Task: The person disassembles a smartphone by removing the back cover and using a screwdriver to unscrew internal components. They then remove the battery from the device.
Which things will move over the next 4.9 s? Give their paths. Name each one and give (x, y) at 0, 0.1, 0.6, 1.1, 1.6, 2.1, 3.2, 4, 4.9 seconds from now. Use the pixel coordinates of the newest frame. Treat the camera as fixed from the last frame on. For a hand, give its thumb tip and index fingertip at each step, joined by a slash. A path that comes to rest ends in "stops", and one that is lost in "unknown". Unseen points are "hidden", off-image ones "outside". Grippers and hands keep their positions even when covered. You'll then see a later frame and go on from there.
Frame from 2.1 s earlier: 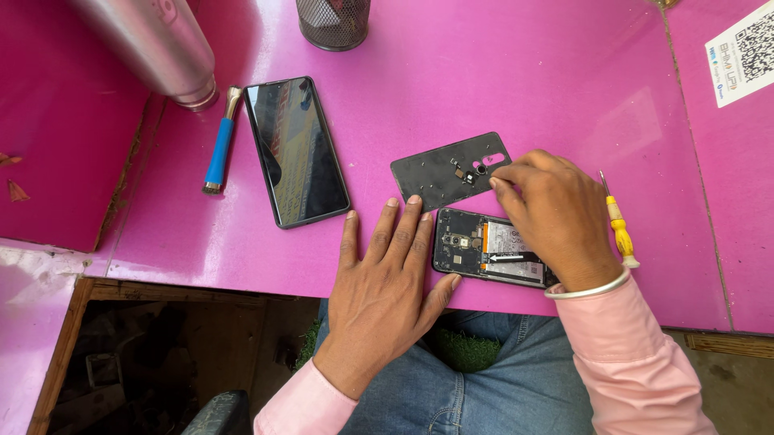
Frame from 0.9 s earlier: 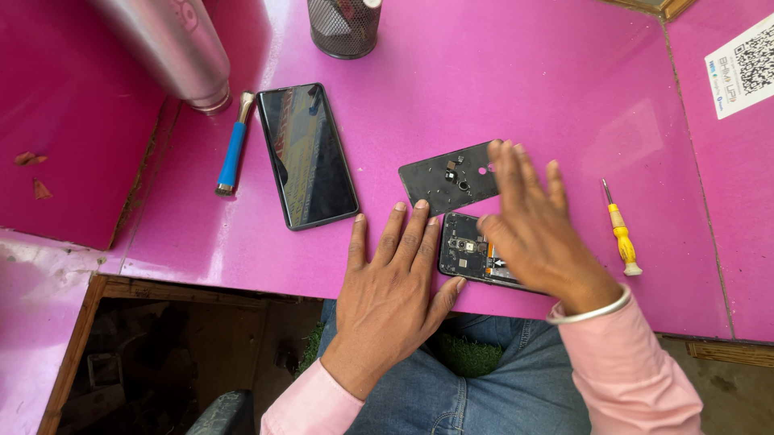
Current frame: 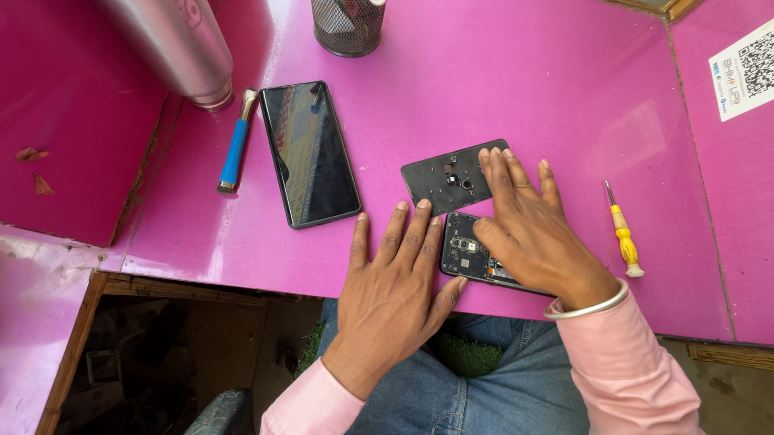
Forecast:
opened black smartphone: (501, 251) (501, 251) (501, 251) (501, 251) (503, 254) (504, 258) (511, 269) (511, 269) (505, 275)
flat silver phone battery: (507, 266) (507, 266) (507, 266) (507, 266) (518, 251) hidden (527, 275) (526, 275) (520, 282)
left hand: (461, 281)/(434, 215) (461, 281)/(434, 215) (462, 283)/(435, 222) (456, 283)/(444, 264) (454, 285)/(443, 255) (457, 287)/(446, 252) (454, 286)/(444, 256) (451, 295)/(443, 262) (465, 316)/(446, 271)
right hand: (483, 220)/(497, 152) (474, 228)/(487, 157) (594, 224)/(607, 168) (636, 304)/(575, 242) (624, 293)/(553, 225) (595, 270)/(526, 221) (507, 332)/(495, 325) (571, 376)/(561, 361) (501, 329)/(540, 265)

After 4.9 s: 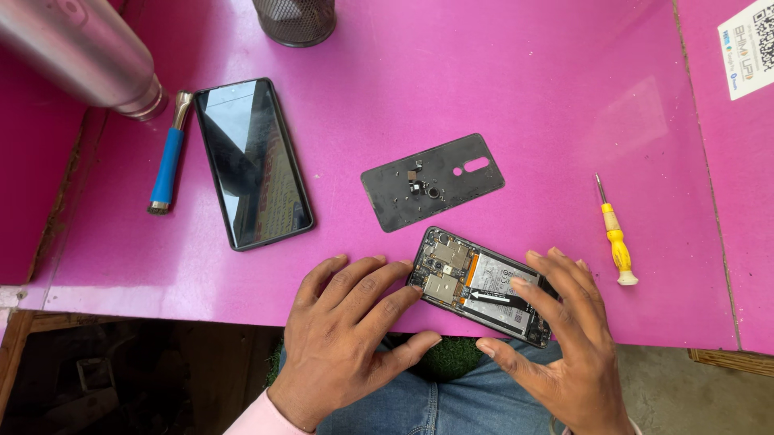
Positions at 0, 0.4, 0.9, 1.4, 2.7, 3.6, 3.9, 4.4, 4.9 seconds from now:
opened black smartphone: (483, 286) (485, 303) (476, 303) (456, 288) (448, 289) (458, 286) (460, 284) (455, 282) (454, 285)
flat silver phone battery: (499, 294) (499, 311) (491, 319) (476, 292) (466, 291) (478, 289) (475, 287) (471, 285) (483, 290)
left hand: (436, 337)/(413, 288) (438, 339)/(412, 282) (436, 343)/(388, 232) (427, 335)/(387, 224) (428, 328)/(392, 227) (424, 329)/(441, 301) (425, 321)/(448, 269) (424, 320)/(427, 267) (425, 319)/(410, 250)
right hand: (480, 344)/(520, 276) (482, 352)/(535, 274) (458, 355)/(553, 295) (466, 333)/(524, 236) (482, 311)/(469, 184) (507, 293)/(539, 262) (527, 293)/(577, 244) (464, 286)/(467, 249) (482, 264)/(481, 245)

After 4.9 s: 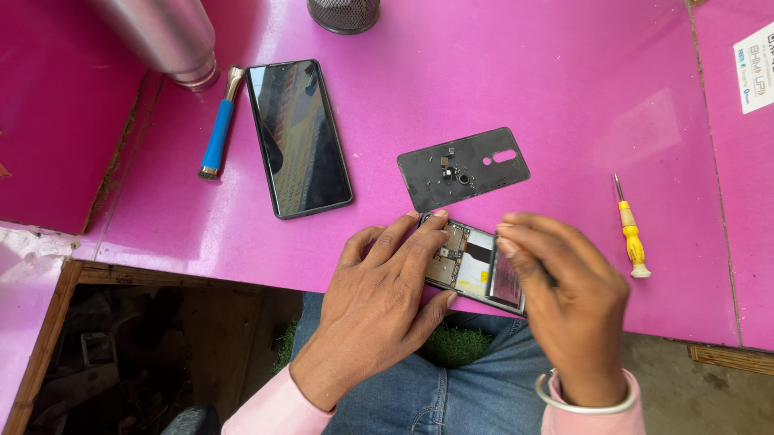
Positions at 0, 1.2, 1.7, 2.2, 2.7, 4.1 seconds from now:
flat silver phone battery: (507, 273) (626, 224) (583, 217) (565, 217) (565, 217) hidden
left hand: (450, 297)/(441, 230) (451, 297)/(450, 247) (451, 299)/(449, 249) (452, 298)/(449, 248) (451, 302)/(443, 227) (452, 304)/(430, 272)
right hand: (509, 247)/(508, 230) (657, 226)/(706, 197) (614, 209)/(657, 176) (638, 203)/(676, 187) (596, 248)/(599, 244) (657, 303)/(588, 157)

